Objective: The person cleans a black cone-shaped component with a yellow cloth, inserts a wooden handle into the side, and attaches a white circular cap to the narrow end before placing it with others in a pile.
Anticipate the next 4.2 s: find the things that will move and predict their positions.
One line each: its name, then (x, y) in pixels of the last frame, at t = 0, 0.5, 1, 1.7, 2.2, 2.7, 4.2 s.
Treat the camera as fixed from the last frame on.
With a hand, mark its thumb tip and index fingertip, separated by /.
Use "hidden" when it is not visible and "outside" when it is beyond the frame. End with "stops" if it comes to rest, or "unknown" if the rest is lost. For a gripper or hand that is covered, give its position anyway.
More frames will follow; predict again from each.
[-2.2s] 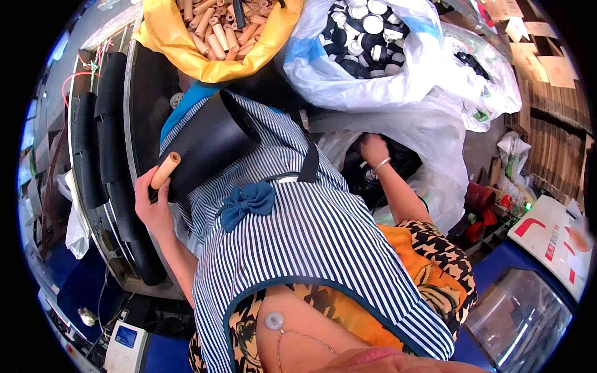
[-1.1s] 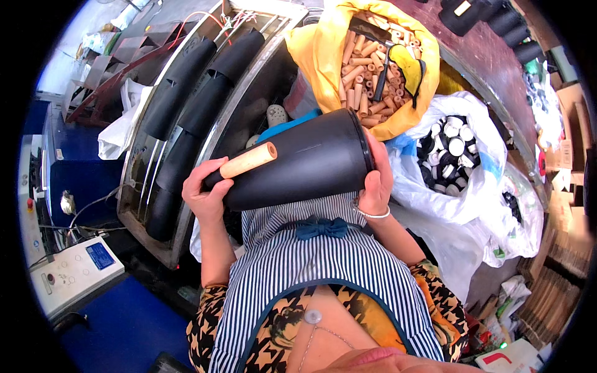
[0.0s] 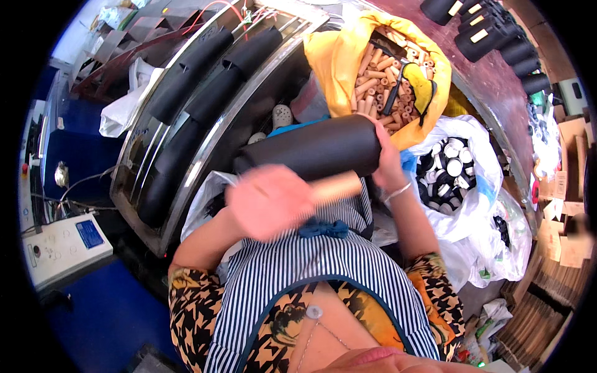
black jug with wooden handle: (312, 151) (414, 165) (483, 66) (478, 49) stops
black round cap: (375, 144) (412, 117) (506, 56) hidden hidden hidden hidden
white sack of black trimmings: (207, 203) (207, 203) (207, 203) (207, 203) (207, 203) (207, 203) (223, 217)
left hand: (295, 196)/(296, 192) (371, 147)/(382, 123) (303, 152)/(301, 142) (312, 143)/(309, 138) (303, 142)/(301, 137) (307, 139)/(305, 133) (255, 241)/(256, 233)
right hand: (376, 128)/(358, 121) (437, 162)/(440, 168) (489, 65)/(486, 71) (393, 63)/(390, 52) (269, 174)/(267, 174) (266, 172)/(266, 168) (252, 185)/(244, 184)

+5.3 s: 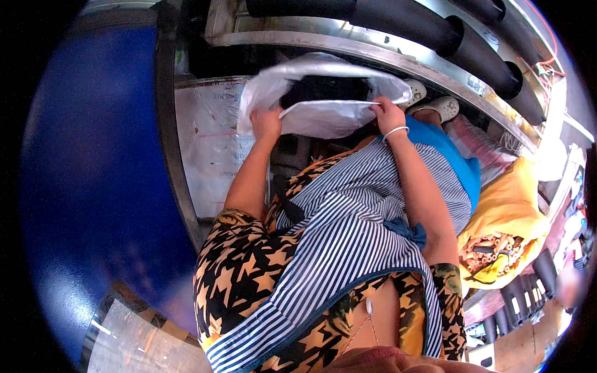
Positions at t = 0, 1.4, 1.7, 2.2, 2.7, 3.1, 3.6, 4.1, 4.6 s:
white sack of black trimmings: (322, 98) (325, 95) (329, 99) (331, 102) (328, 101) (336, 106) (320, 127) stops
black cone-shaped shell: hidden hidden hidden hidden hidden hidden (203, 108) (216, 117) (228, 126)
left hand: (281, 116)/(283, 110) (319, 67)/(311, 57) (324, 121)/(337, 117) (313, 132)/(326, 124) (304, 127)/(302, 123) (246, 82)/(253, 84) (236, 118)/(233, 119) (262, 94)/(258, 84) (213, 140)/(214, 143)
right hand: (375, 103)/(377, 100) (366, 111)/(372, 88) (367, 120)/(369, 89) (378, 122)/(375, 119) (376, 119)/(373, 116) (378, 110)/(377, 108) (388, 157)/(391, 152) (399, 162)/(401, 158) (394, 156)/(397, 153)

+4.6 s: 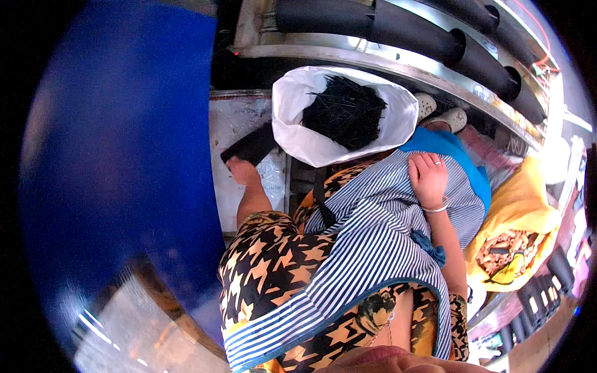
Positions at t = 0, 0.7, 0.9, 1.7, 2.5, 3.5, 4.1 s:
black cone-shaped shell: (252, 146) (359, 102) (380, 110) (359, 95) outside (476, 11) (476, 11)
black cone-shaped shell: (528, 101) (528, 101) (528, 101) (528, 101) (528, 101) (528, 101) (527, 61)
left hand: (237, 159)/(238, 162) (284, 81)/(299, 75) (310, 80)/(328, 84) (314, 56)/(327, 58) outside (478, 74)/(482, 60) (480, 38)/(487, 39)
right hand: (412, 163)/(414, 160) (373, 151)/(398, 121) (392, 151)/(409, 123) (425, 160)/(431, 159) (405, 172)/(408, 175) (435, 179)/(436, 181) (429, 172)/(429, 173)

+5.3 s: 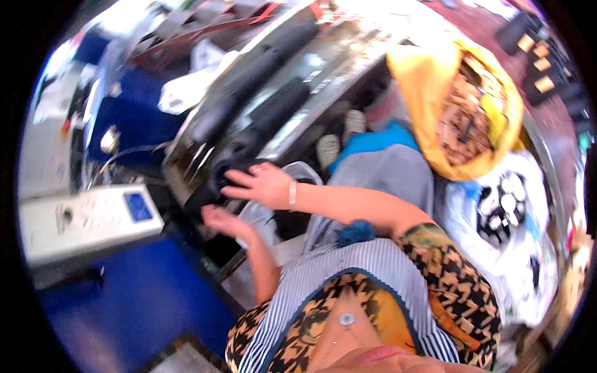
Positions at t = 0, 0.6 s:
black cone-shaped shell: (216, 185) (250, 182)
left hand: (220, 208)/(213, 201) (217, 182)/(202, 168)
right hand: (256, 194)/(229, 190) (451, 116)/(457, 107)

